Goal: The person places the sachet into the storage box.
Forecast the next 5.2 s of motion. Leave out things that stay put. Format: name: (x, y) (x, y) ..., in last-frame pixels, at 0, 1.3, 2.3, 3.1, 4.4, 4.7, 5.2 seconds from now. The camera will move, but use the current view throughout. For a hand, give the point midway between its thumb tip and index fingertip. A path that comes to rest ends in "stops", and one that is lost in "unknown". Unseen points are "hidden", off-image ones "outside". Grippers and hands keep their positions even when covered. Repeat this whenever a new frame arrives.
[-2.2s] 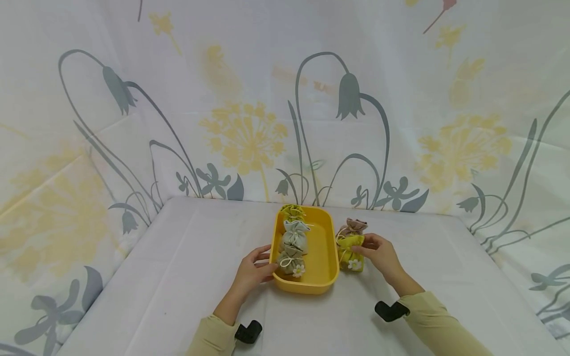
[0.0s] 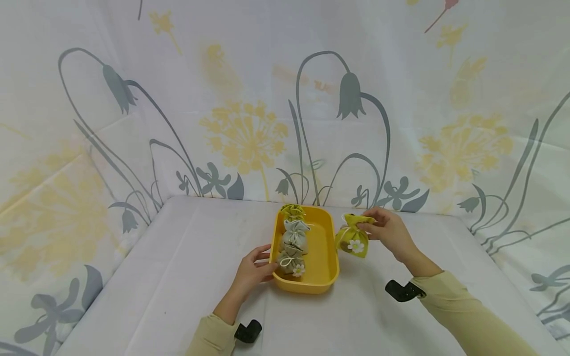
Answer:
yellow-green sachet: (354, 237) (326, 220) (317, 224) stops
right hand: (360, 223) (332, 207) (322, 214) (324, 217) (361, 239) (370, 237) (369, 224)

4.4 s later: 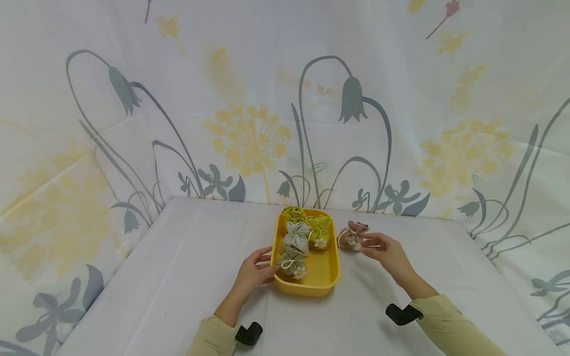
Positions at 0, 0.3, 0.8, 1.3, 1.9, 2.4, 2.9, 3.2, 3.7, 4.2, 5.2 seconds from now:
pink sachet: (353, 236) (353, 236) (353, 236) (353, 234) (352, 238) (354, 241) (357, 235) (352, 233) (337, 234) (323, 240) (321, 251)
right hand: (362, 241) (371, 240) (370, 227) (362, 222) (359, 230) (364, 229) (367, 221) (362, 219) (347, 221) (329, 228) (327, 238)

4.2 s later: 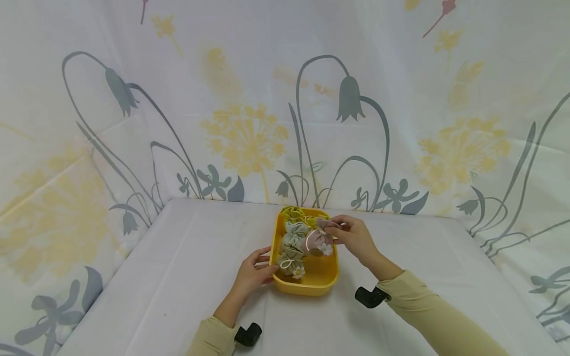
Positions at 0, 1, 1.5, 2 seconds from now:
pink sachet: (321, 239) (319, 250) stops
right hand: (328, 227) (326, 237) (321, 244) (326, 241)

